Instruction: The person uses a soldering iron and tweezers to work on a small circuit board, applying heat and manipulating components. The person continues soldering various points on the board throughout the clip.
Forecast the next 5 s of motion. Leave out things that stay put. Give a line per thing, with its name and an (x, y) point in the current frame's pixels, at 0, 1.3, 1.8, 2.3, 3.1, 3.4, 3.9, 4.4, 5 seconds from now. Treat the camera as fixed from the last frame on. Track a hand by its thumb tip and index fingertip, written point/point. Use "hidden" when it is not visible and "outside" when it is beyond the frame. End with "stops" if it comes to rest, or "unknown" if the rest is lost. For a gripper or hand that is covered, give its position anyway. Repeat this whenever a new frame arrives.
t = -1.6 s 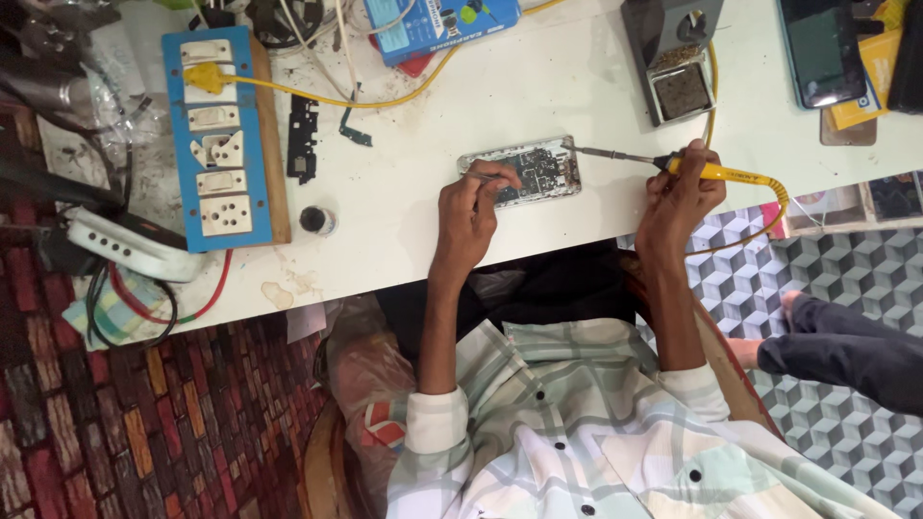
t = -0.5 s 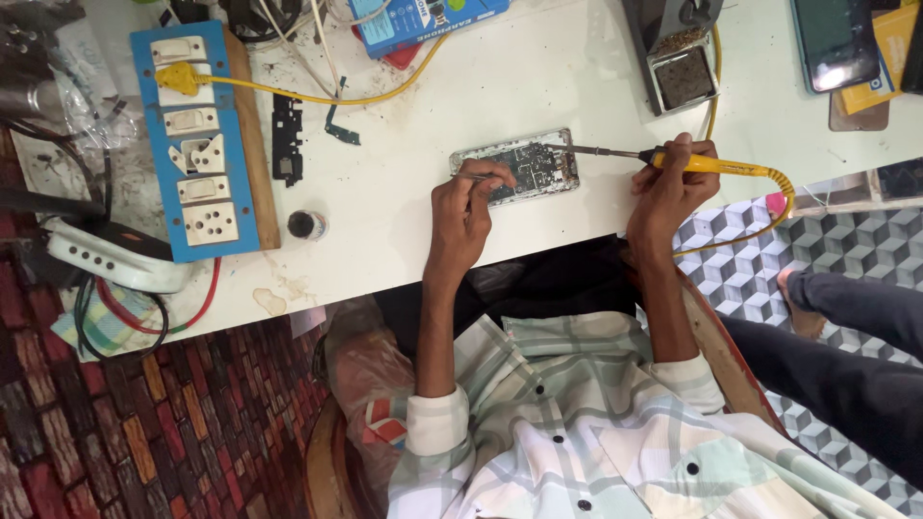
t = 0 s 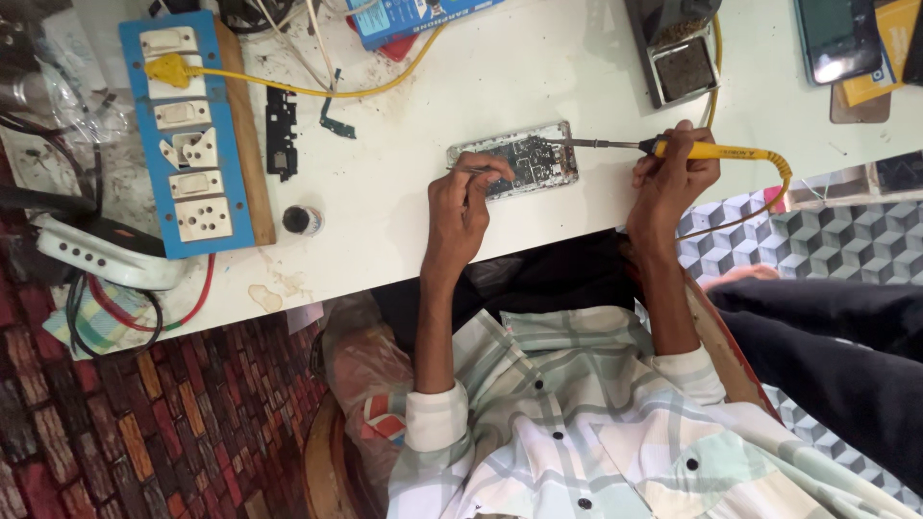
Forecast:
yellow soldering iron: (687, 148) (665, 143) (659, 139) stops
right hand: (687, 123)/(670, 147) (661, 115)/(651, 135) (654, 111)/(641, 136) (651, 112)/(640, 137) (650, 118)/(640, 140) (653, 117)/(642, 142) (654, 115)/(643, 140) (650, 116)/(638, 137) (648, 117)/(636, 139)

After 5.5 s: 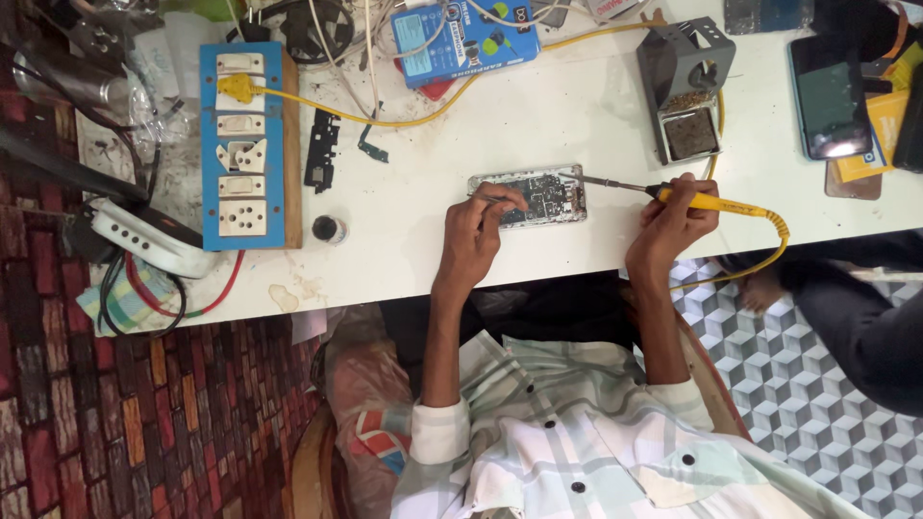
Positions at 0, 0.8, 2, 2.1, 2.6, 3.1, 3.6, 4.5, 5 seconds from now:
yellow soldering iron: (689, 199) (687, 196) (687, 194) (686, 196) (670, 186) (661, 182) (660, 183) stops
right hand: (689, 175)/(678, 196) (686, 171)/(674, 192) (684, 173)/(675, 193) (685, 171)/(675, 192) (665, 164)/(656, 181) (654, 159)/(642, 181) (653, 162)/(644, 178) (660, 163)/(651, 181) (664, 163)/(656, 185)

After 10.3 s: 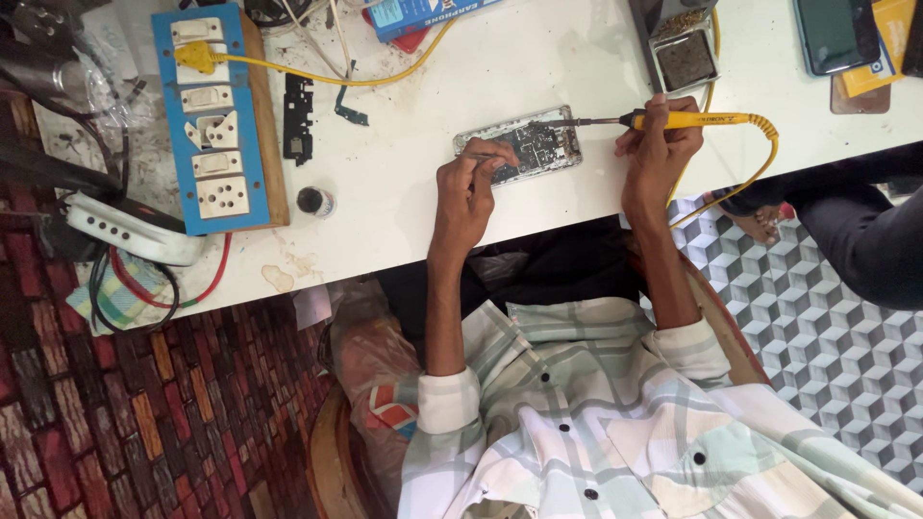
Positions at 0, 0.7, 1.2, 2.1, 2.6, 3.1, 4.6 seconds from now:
yellow soldering iron: (665, 120) (679, 132) (678, 131) (691, 126) (681, 126) (675, 128) (674, 143)
metal tweezers: (480, 154) (472, 150) (471, 152) (445, 149) (443, 156) hidden (461, 151)
left hand: (496, 153)/(507, 158) (489, 150)/(502, 151) (489, 149)/(500, 148) (467, 151)/(475, 140) (446, 138)/(457, 131) (490, 171)/(474, 121) (456, 134)/(466, 129)
right hand: (661, 96)/(652, 115) (679, 104)/(670, 124) (682, 104)/(670, 123) (691, 101)/(672, 126) (676, 105)/(666, 122) (671, 106)/(661, 123) (666, 124)/(668, 136)

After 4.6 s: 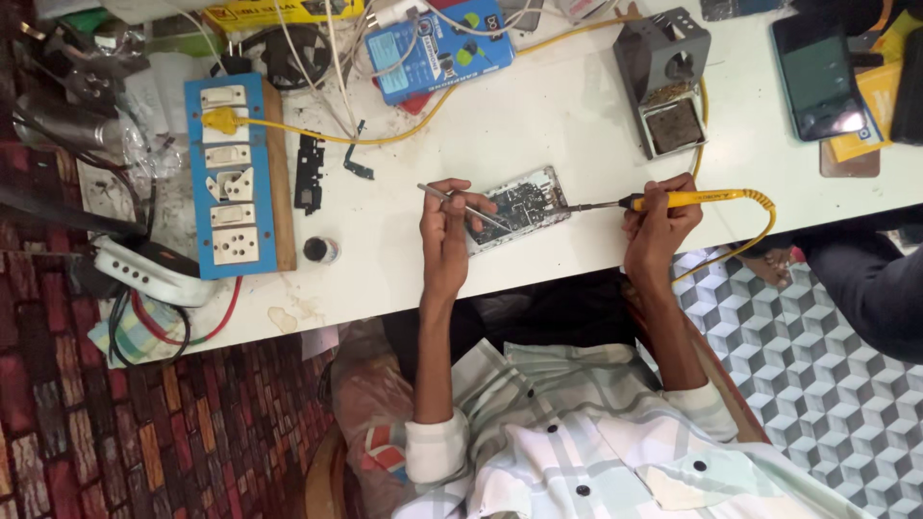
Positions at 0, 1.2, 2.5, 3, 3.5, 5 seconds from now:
opened phone with exposed circuit board: (512, 209) (516, 197) (502, 194) stops
left hand: (459, 192)/(469, 186) (480, 211)/(493, 207) (489, 214)/(497, 211) stops

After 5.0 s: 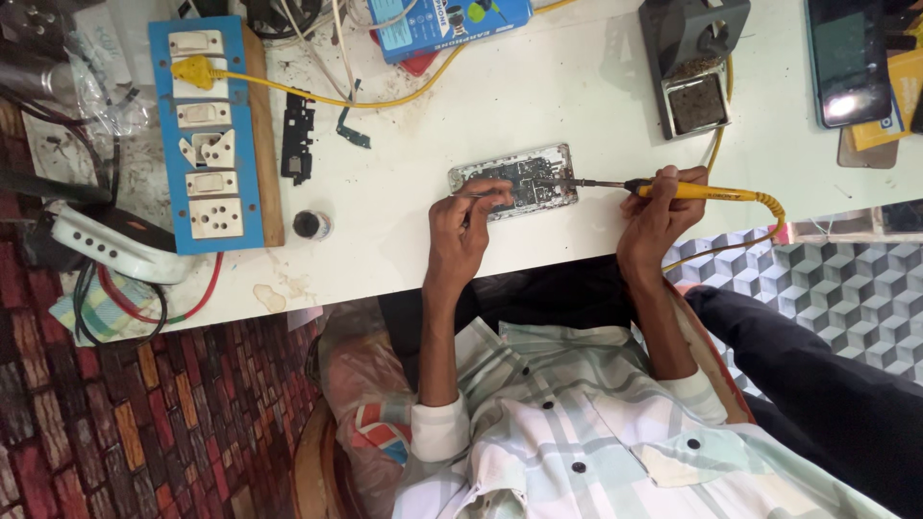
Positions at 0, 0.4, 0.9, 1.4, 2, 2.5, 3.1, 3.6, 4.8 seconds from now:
yellow soldering iron: (671, 189) (671, 190) (670, 189) (674, 185) (682, 171) (672, 161) (678, 170) (681, 162) (676, 152)
metal tweezers: (475, 195) (474, 193) (474, 192) (474, 187) (465, 170) (463, 169) (464, 163) stops
left hand: (488, 189)/(503, 192) (489, 191)/(504, 190) (489, 190)/(503, 195) (489, 183)/(505, 174) (478, 170)/(498, 164) (478, 171)/(497, 167) (478, 163)/(492, 164) (483, 159)/(495, 161) (487, 156)/(493, 160)
right hand: (670, 166)/(668, 184) (671, 168)/(666, 183) (669, 166)/(666, 182) (674, 162)/(671, 177) (683, 147)/(674, 163) (671, 141)/(665, 162) (678, 145)/(672, 159) (683, 139)/(671, 155) (676, 129)/(664, 146)

